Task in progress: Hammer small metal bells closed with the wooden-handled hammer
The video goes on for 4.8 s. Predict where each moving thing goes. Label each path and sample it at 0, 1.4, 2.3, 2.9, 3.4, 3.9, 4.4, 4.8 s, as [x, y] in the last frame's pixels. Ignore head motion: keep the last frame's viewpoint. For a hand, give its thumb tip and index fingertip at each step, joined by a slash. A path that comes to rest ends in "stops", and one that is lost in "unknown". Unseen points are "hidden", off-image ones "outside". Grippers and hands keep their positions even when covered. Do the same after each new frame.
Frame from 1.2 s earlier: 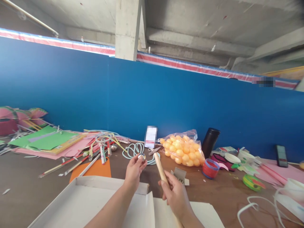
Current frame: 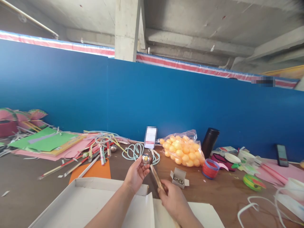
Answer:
wooden-handled hammer: [161, 187] [159, 196] stops
small silver and gold bell: [146, 159] [149, 162] [149, 162] [150, 162] [150, 162] [150, 163] [151, 163] [152, 165]
left hand: [142, 157]/[147, 157] [146, 159]/[150, 158] [147, 159]/[150, 158] [147, 159]/[150, 158] [148, 160]/[151, 158] [149, 160]/[151, 158] [148, 160]/[151, 158] [149, 161]/[154, 159]
right hand: [161, 188]/[158, 183] [177, 177]/[178, 181] [177, 175]/[177, 181] [179, 172]/[179, 173] [172, 169]/[173, 171] [168, 172]/[167, 171] [164, 173]/[163, 172] [163, 168]/[161, 166]

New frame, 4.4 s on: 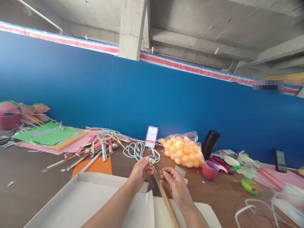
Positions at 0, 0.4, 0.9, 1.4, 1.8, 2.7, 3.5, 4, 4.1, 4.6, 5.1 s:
small silver and gold bell: [152, 161] [154, 163] [153, 163] [154, 164] [156, 167] stops
left hand: [150, 159]/[152, 157] [151, 159]/[155, 158] [150, 159]/[155, 158] [152, 160]/[156, 159] [154, 163]/[159, 162] [155, 165]/[160, 164] [157, 166]/[161, 163] [157, 167]/[161, 163] [157, 167]/[161, 163] [158, 169]/[161, 164] [156, 166]/[161, 161]
right hand: [165, 172]/[163, 171] [164, 167]/[162, 165] [165, 165]/[164, 160] [163, 167]/[162, 165] [163, 168]/[161, 168] [164, 169]/[163, 169] [164, 169]/[163, 171] [164, 169]/[163, 171] [163, 169]/[163, 171] [163, 170]/[164, 174] [165, 168]/[164, 170]

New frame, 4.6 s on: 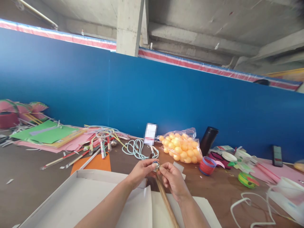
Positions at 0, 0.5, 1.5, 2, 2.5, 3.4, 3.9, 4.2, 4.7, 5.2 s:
wooden-handled hammer: [161, 190] [161, 190] [163, 169] [160, 171] [165, 168] [156, 173] stops
small silver and gold bell: [156, 167] [156, 164] [142, 152] [142, 152] [141, 151] [140, 152] stops
left hand: [156, 165]/[160, 160] [154, 162]/[159, 158] [141, 151]/[141, 148] [140, 151]/[140, 148] [138, 151]/[142, 146] [137, 150]/[140, 147] [139, 151]/[141, 148] [139, 151]/[140, 149] stops
right hand: [161, 166]/[162, 170] [163, 164]/[162, 166] [162, 170]/[159, 167] [158, 173]/[155, 171] [163, 170]/[160, 166] [155, 179]/[152, 173] [156, 176]/[153, 173] [156, 175]/[155, 175] [157, 173]/[155, 171] [156, 176]/[154, 174]

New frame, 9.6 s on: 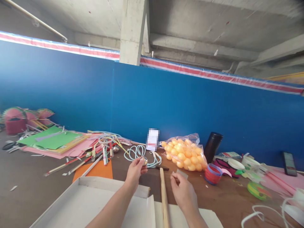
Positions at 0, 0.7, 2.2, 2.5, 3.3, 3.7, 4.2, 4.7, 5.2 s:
small silver and gold bell: [145, 161] [145, 162] [146, 161] [147, 162] [147, 162] [147, 162] [147, 162] [147, 162] [152, 166]
left hand: [145, 158]/[144, 158] [145, 159]/[145, 158] [147, 159]/[147, 159] [147, 160]/[147, 158] [147, 159]/[147, 159] [148, 160]/[147, 159] [148, 160]/[148, 159] [148, 160]/[147, 158] [151, 162]/[153, 160]
right hand: [173, 177]/[171, 177] [177, 177]/[179, 184] [177, 177]/[178, 181] [180, 176]/[179, 180] [179, 176]/[177, 179] [177, 177]/[176, 179] [179, 173]/[177, 173] [179, 171]/[177, 168] [172, 169]/[171, 168]

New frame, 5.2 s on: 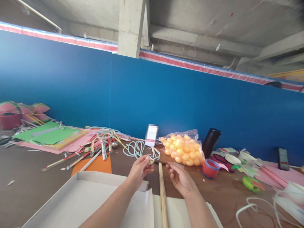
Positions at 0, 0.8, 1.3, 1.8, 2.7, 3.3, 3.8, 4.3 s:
small silver and gold bell: [151, 161] [155, 165] stops
left hand: [150, 157]/[152, 156] [154, 161]/[157, 163] [155, 162]/[158, 164] [156, 162]/[158, 166] [157, 163]/[158, 166] [156, 163]/[159, 164] stops
right hand: [170, 164]/[170, 163] [162, 167]/[161, 165] [162, 167]/[161, 166] [163, 167]/[162, 168] stops

